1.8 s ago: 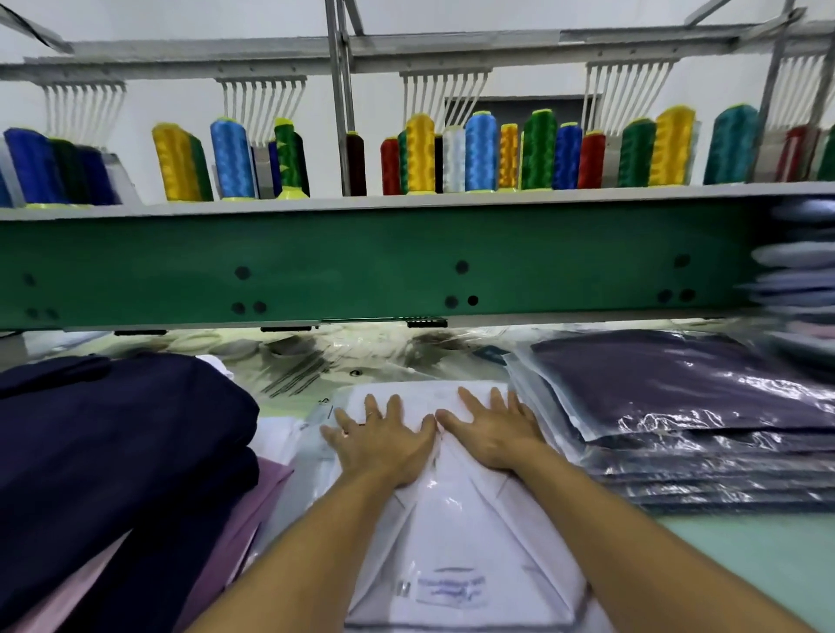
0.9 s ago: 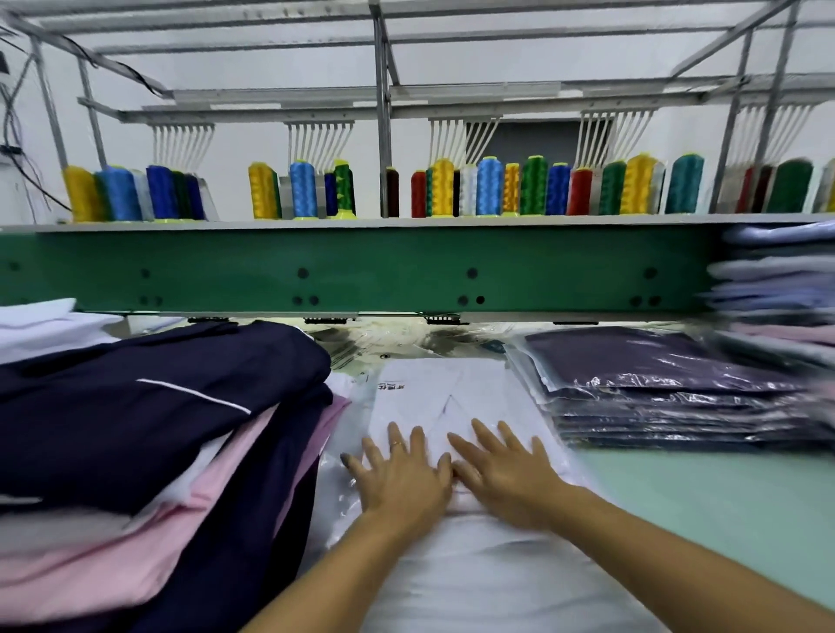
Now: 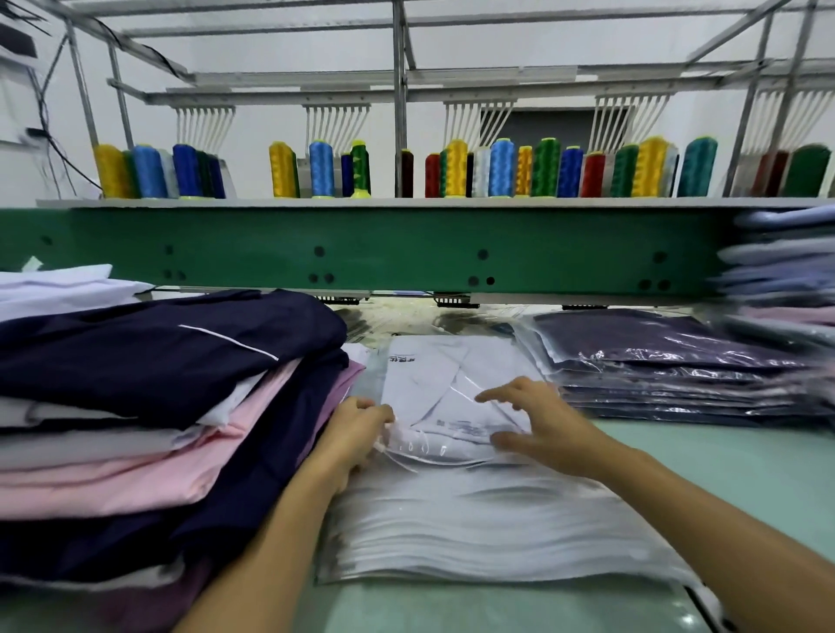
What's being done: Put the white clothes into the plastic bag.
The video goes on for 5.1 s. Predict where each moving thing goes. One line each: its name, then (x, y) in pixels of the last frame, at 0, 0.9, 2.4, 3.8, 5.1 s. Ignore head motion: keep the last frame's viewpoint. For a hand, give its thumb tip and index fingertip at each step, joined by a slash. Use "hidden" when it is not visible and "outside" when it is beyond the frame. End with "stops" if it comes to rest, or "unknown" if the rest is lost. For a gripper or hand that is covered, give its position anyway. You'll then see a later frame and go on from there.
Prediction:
white shirt in clear plastic bag: (450, 394) (472, 389) (471, 368) (444, 273) (636, 325)
left hand: (388, 414)/(382, 415) (397, 381)/(380, 386) (365, 380)/(361, 392) (419, 246)/(419, 235) (555, 295)/(548, 274)
right hand: (491, 434)/(475, 401) (397, 400)/(412, 401) (580, 415)/(590, 409) (505, 318)/(501, 335) (723, 310)/(734, 294)

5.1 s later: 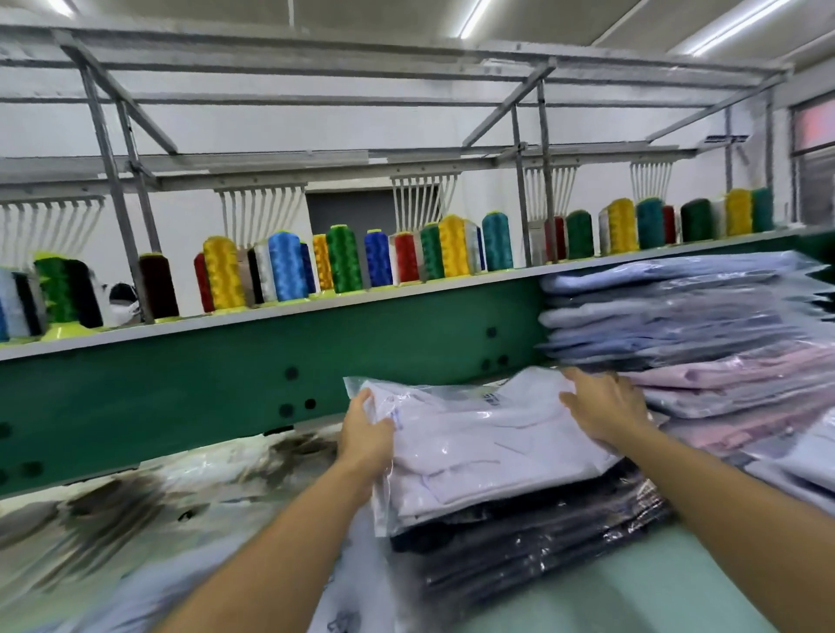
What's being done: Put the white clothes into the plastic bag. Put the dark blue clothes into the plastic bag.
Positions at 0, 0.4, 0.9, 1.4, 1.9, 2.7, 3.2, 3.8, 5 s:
white shirt in clear plastic bag: (485, 441) (490, 444) (493, 441) (493, 450) (507, 458) stops
clear plastic zip bag: hidden hidden hidden (267, 619) (267, 619) (267, 619) outside outside outside
left hand: (384, 422)/(371, 392) (400, 425)/(388, 411) (474, 419)/(441, 411) (472, 436)/(439, 423) (433, 441)/(412, 425) outside outside outside outside
right hand: (564, 391)/(567, 369) (525, 402)/(529, 384) (491, 406)/(505, 390) (496, 422)/(506, 402) (487, 425)/(485, 420) outside outside outside outside

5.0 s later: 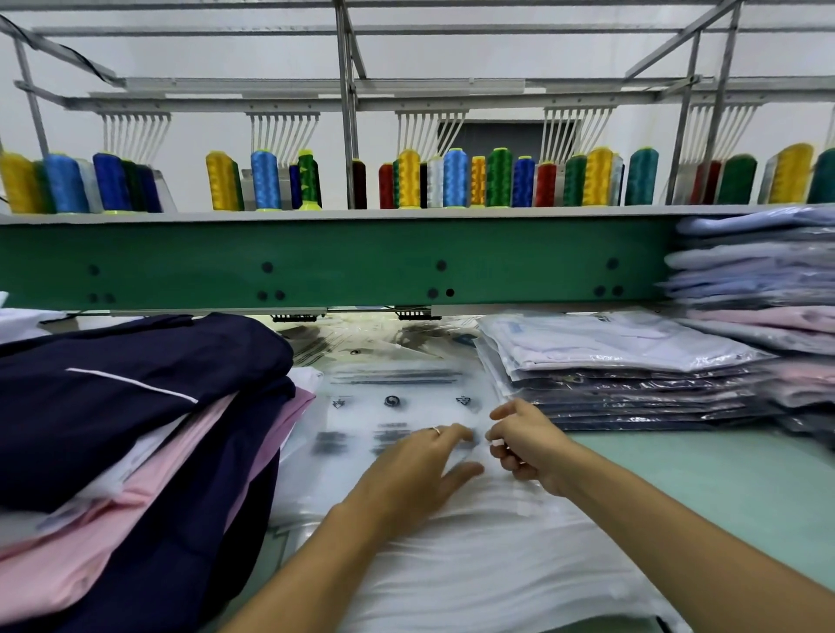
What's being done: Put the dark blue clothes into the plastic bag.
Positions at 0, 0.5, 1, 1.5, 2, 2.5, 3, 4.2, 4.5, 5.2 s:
clear plastic zip bag: (391, 437) (393, 436) (404, 423) (418, 412) (423, 412) (409, 421) (411, 423) (413, 414) (417, 414) (407, 433)
left hand: (480, 461)/(475, 432) (480, 435)/(471, 427) (430, 447)/(414, 450) (308, 446)/(319, 436) (391, 439)/(373, 413) (408, 434)/(374, 456) (380, 426)/(400, 423) (333, 436)/(364, 370) (322, 433)/(348, 418) (417, 472)/(400, 454)
right hand: (496, 434)/(490, 422) (494, 427)/(488, 415) (516, 409)/(514, 403) (537, 413)/(535, 408) (535, 415)/(529, 415) (467, 422)/(488, 431) (482, 422)/(454, 427) (515, 413)/(465, 374) (506, 394)/(502, 384) (442, 460)/(460, 467)

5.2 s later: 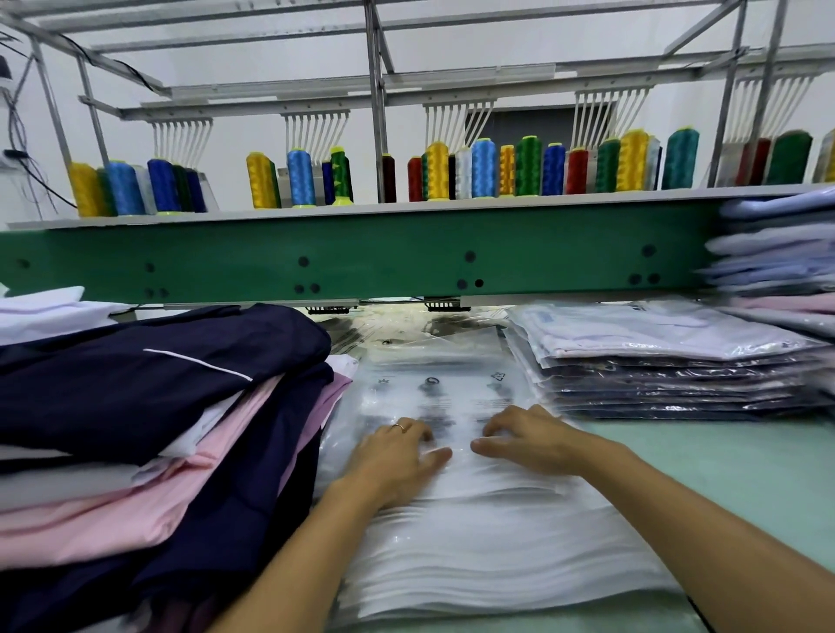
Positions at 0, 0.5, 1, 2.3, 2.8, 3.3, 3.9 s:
clear plastic zip bag: (437, 418) (420, 395) stops
dark blue garment with white piping: (150, 372) (84, 372) (143, 348) (175, 365) (175, 364) (206, 365) (257, 356)
left hand: (448, 453)/(431, 436) (320, 367)/(313, 339) (171, 295)/(140, 308) (113, 337)/(64, 355) (118, 323)/(97, 321) (209, 269)/(220, 271) (291, 286)/(285, 254)
right hand: (472, 441)/(489, 450) (366, 371)/(361, 364) (232, 304)/(239, 319) (283, 318)/(271, 293) (248, 314)/(240, 293) (230, 298)/(223, 303) (273, 261)/(268, 272)

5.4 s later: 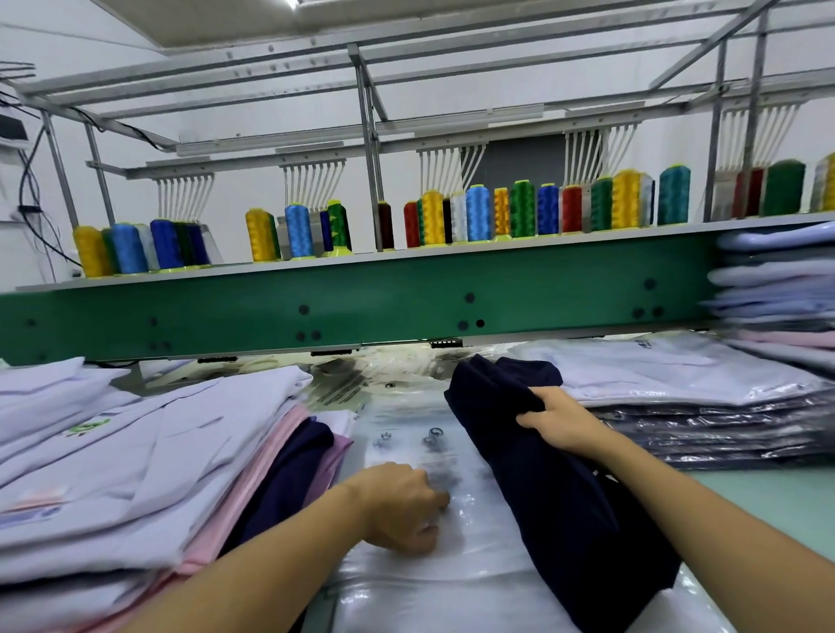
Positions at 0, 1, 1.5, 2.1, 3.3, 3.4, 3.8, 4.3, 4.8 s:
clear plastic zip bag: (431, 470) (435, 462) (441, 446) (449, 390) (449, 402) (451, 403) (439, 401) (443, 391) (444, 424)
dark blue garment with white piping: (568, 489) (576, 480) (556, 424) (519, 472) (532, 517) (530, 521) (500, 499) (482, 483) (472, 488)
left hand: (433, 528)/(438, 503) (446, 492)/(414, 486) (443, 464)/(446, 447) (439, 363)/(447, 371) (430, 443)/(435, 440) (428, 443)/(446, 430) (444, 420)/(473, 386) (483, 411)/(512, 398) (416, 490)/(441, 435)
right hand: (522, 420)/(515, 423) (532, 410)/(524, 411) (510, 361)/(503, 364) (502, 451)/(481, 442) (471, 498)/(503, 490) (480, 518)/(504, 502) (463, 468)/(465, 446) (514, 455)/(501, 459) (424, 487)/(437, 449)

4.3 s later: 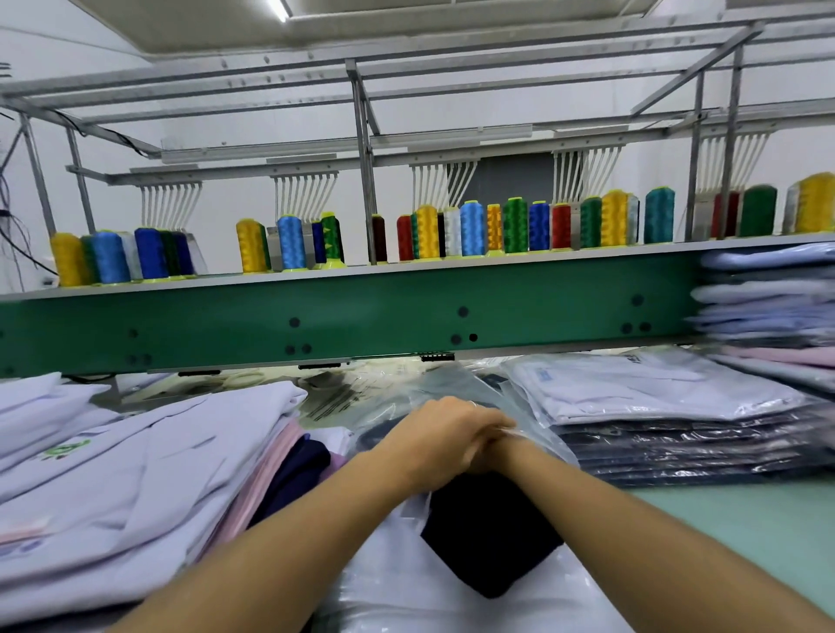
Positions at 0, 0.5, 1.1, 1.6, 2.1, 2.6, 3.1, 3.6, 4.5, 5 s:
clear plastic zip bag: (450, 411) (449, 441) (431, 433) (435, 443) (444, 455) (436, 456) (442, 473) (453, 483) (464, 518) (464, 511)
dark blue garment with white piping: (483, 502) (471, 508) (437, 485) (447, 495) (448, 481) (436, 474) (442, 485) (453, 494) (464, 521) (464, 513)
left hand: (487, 429)/(514, 415) (416, 512)/(440, 454) (393, 491)/(423, 423) (399, 509)/(428, 452) (401, 520)/(424, 463) (391, 538)/(414, 481) (405, 548)/(403, 538) (380, 550)/(383, 538) (374, 529)/(376, 525) (440, 443)/(436, 413)
right hand: (515, 474)/(501, 478) (423, 507)/(434, 467) (422, 448)/(423, 442) (446, 477)/(450, 465) (414, 528)/(398, 488) (396, 534)/(386, 502) (532, 526)/(541, 507) (582, 525)/(581, 531) (558, 494)/(556, 511) (448, 442)/(443, 410)

